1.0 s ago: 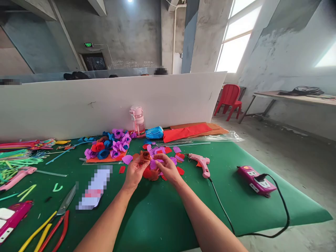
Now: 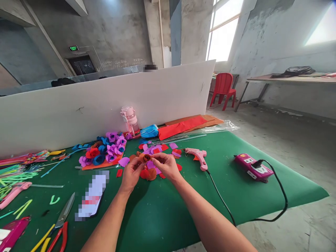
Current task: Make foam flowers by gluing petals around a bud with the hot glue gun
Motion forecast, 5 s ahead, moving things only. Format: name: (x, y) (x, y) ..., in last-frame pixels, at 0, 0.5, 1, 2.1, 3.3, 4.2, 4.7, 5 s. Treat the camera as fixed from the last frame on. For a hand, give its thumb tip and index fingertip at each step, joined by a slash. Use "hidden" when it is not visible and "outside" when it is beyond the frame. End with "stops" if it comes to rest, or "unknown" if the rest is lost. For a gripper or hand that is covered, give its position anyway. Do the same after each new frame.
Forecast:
brown foam flower bud: (146, 158) (147, 159) (147, 161) (148, 162) (145, 161) (147, 164) stops
left hand: (146, 162)/(147, 159) (146, 163)/(146, 159) (146, 165)/(147, 161) (147, 168)/(148, 162) (146, 165)/(145, 160) (148, 167)/(148, 162) stops

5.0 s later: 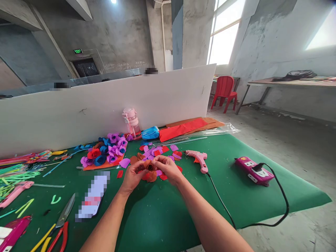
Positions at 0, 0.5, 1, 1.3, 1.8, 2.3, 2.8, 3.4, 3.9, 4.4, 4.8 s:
brown foam flower bud: (150, 167) (149, 165) (145, 162) (146, 162) (150, 166) (151, 166) (152, 167) (147, 166) (147, 169) (144, 165) (144, 166)

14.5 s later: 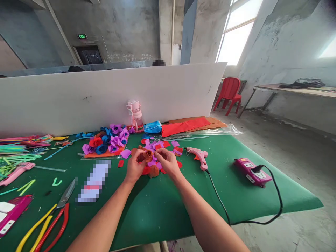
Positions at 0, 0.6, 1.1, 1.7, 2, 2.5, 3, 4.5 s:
brown foam flower bud: (149, 154) (148, 157) (150, 160) (149, 160) (149, 161) (149, 162) (150, 162) (149, 158)
left hand: (150, 158)/(147, 156) (147, 158)/(147, 156) (149, 157)/(149, 156) (151, 158)/(151, 157) (151, 158)/(152, 158) (151, 159)/(152, 159) (153, 160)/(153, 160) (153, 161)/(151, 157)
right hand: (155, 153)/(155, 155) (150, 158)/(153, 159) (155, 153)/(154, 157) (152, 157)/(153, 159) (152, 159)/(152, 160) (152, 160)/(152, 161) (153, 159)/(155, 163) (157, 152)/(157, 157)

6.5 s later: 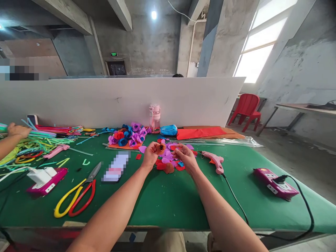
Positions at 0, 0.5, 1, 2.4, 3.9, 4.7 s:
brown foam flower bud: (160, 148) (162, 144) (160, 142) (165, 145) (171, 151) (170, 150)
left hand: (165, 149)/(161, 147) (166, 149)/(162, 147) (164, 146)/(164, 146) (168, 149)/(166, 148) (171, 154)/(173, 155) (170, 154)/(172, 153)
right hand: (174, 148)/(175, 148) (173, 148)/(174, 151) (172, 150)/(173, 152) (175, 146)/(177, 152) (177, 146)/(175, 151) (180, 144)/(173, 146)

